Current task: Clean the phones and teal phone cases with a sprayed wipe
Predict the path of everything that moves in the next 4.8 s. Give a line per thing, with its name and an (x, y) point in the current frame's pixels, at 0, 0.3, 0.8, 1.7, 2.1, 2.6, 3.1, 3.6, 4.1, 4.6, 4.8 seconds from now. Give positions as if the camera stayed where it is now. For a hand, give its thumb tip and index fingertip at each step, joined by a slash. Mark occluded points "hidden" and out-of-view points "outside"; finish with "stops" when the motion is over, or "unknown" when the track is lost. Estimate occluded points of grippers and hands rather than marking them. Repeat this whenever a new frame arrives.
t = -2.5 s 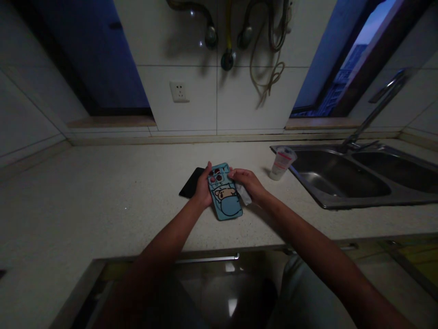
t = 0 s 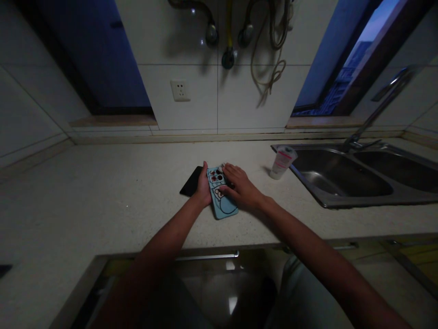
teal cartoon phone case: (222, 193) (226, 200) (218, 189) (220, 192) (220, 190) (217, 187) (216, 186) (214, 186) (215, 187) (226, 195) (227, 196)
white cleaning wipe: (224, 167) (219, 171) (214, 209) hidden hidden (234, 198) (234, 193) (218, 208) (234, 194) (239, 179) (237, 173)
left hand: (207, 162)/(226, 164) (214, 165)/(230, 172) (203, 164)/(224, 167) (208, 164)/(227, 168) (207, 164)/(227, 169) (200, 164)/(220, 164) (197, 167)/(214, 162) (197, 168)/(213, 163) (199, 167)/(216, 164) (215, 167)/(232, 169) (216, 167)/(233, 169)
right hand: (220, 190)/(218, 170) (220, 194)/(215, 173) (216, 213)/(217, 214) (227, 191)/(218, 187) (223, 218)/(217, 220) (237, 205)/(236, 209) (236, 196)/(234, 197) (223, 212)/(220, 215) (234, 195)/(233, 194) (239, 173)/(239, 174) (238, 174)/(236, 174)

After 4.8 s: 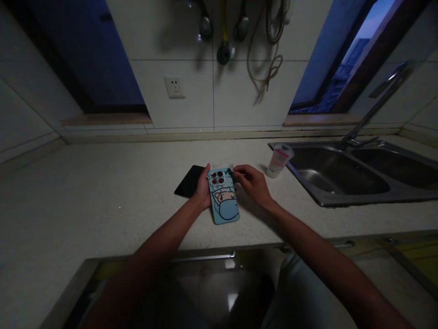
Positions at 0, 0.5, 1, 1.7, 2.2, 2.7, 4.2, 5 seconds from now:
teal cartoon phone case: (223, 196) (229, 204) (229, 203) (228, 203) stops
white cleaning wipe: (233, 172) (222, 175) (218, 187) (236, 178) (235, 177) (233, 176) hidden (230, 184)
left hand: (211, 166)/(228, 168) (213, 168)/(228, 177) (209, 167)/(231, 172) stops
right hand: (234, 173)/(232, 173) (229, 181)/(222, 178) (226, 202)/(220, 202) (236, 176)/(233, 175) (225, 192)/(218, 191) (236, 178)/(236, 181) (233, 191)/(224, 190) (233, 185)/(225, 182)

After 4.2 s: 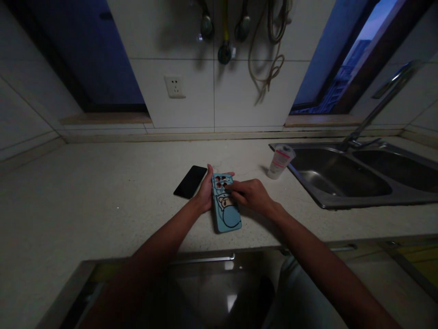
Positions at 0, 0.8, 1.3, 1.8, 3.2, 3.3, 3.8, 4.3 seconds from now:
teal cartoon phone case: (226, 203) (226, 202) (225, 197) (232, 187) (247, 182) stops
white smartphone with black screen: (190, 182) (190, 182) (190, 182) (190, 182) (200, 184) (203, 180) (219, 188) (225, 192)
white cleaning wipe: hidden (230, 185) (245, 215) (251, 208) (244, 189) (243, 188) (244, 178) (256, 162)
left hand: (210, 165)/(235, 173) (210, 166)/(233, 172) (218, 167)/(218, 163) (217, 166)/(218, 165) (215, 180)/(204, 177) (215, 172)/(209, 175) (219, 173)/(228, 177) (206, 166)/(235, 175)
right hand: (233, 192)/(224, 191) (233, 187)/(225, 183) (223, 205)/(220, 179) (238, 181)/(236, 188) (244, 183)/(244, 176) (243, 182)/(242, 176) (245, 173)/(246, 174) (260, 159)/(267, 155)

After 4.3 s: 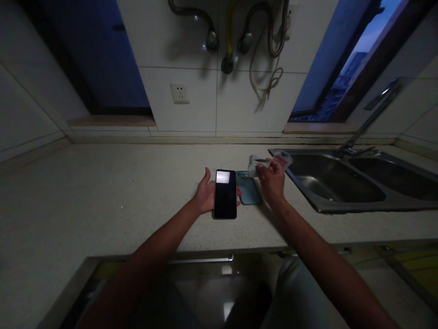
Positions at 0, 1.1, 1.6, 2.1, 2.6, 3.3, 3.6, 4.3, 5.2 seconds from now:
white smartphone with black screen: (225, 194) (221, 188) (219, 193) (223, 188) (224, 189) (218, 182) (216, 182) (219, 184) (228, 196)
white cleaning wipe: (256, 166) (217, 188) (221, 171) (217, 203) (226, 180) (214, 191) (222, 189) (216, 193) (219, 182)
left hand: (207, 169)/(235, 178) (206, 168)/(230, 174) (206, 168)/(228, 171) (206, 168)/(232, 175) (212, 168)/(233, 171) (202, 166)/(223, 169) (201, 165)/(223, 167) (203, 166)/(227, 171) (210, 168)/(231, 174)
right hand: (260, 164)/(266, 160) (222, 213)/(212, 201) (213, 201)/(213, 175) (224, 239)/(213, 220) (228, 210)/(221, 185) (220, 218)/(211, 207) (230, 199)/(223, 199) (223, 210)/(216, 207) (219, 197)/(213, 182)

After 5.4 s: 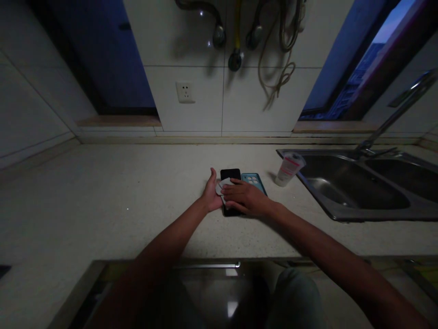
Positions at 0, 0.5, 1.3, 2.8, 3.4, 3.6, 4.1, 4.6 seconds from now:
white smartphone with black screen: (232, 192) (228, 194) (230, 195) (225, 192) (223, 193) (224, 192) (222, 192) (227, 198)
white cleaning wipe: (223, 188) (234, 170) (230, 168) (215, 213) (235, 184) (227, 186) (220, 227) (240, 178)
left hand: (213, 168)/(229, 180) (230, 173)/(235, 179) (237, 182)/(236, 185) (213, 169)/(236, 172) (213, 168)/(235, 171) (212, 168)/(234, 169) (209, 167)/(231, 170) (219, 169)/(239, 176)
right hand: (227, 204)/(220, 201) (244, 183)/(231, 175) (237, 188)/(237, 165) (226, 228)/(220, 226) (243, 189)/(234, 183) (237, 195)/(226, 191) (232, 228)/(224, 234) (247, 180)/(241, 175)

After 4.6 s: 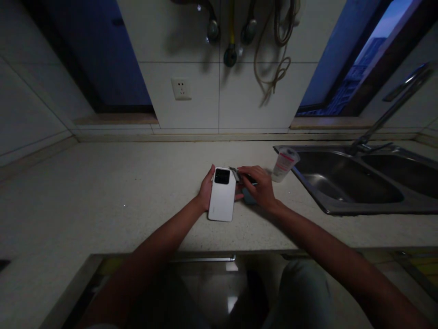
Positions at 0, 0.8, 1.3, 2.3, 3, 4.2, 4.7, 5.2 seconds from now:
white cleaning wipe: (235, 174) (217, 197) (227, 175) (241, 181) (237, 178) (239, 172) (238, 175) (236, 177)
left hand: (215, 166)/(235, 172) (217, 167)/(237, 175) (219, 168)/(238, 180) (218, 167)/(241, 176) (218, 168)/(239, 180) (219, 169)/(241, 182) stops
right hand: (242, 176)/(236, 171) (231, 203)/(216, 204) (238, 184)/(228, 182) (250, 184)/(242, 181) (242, 185)/(240, 175) (245, 178)/(238, 173) (245, 180)/(234, 177) (243, 182)/(232, 182)

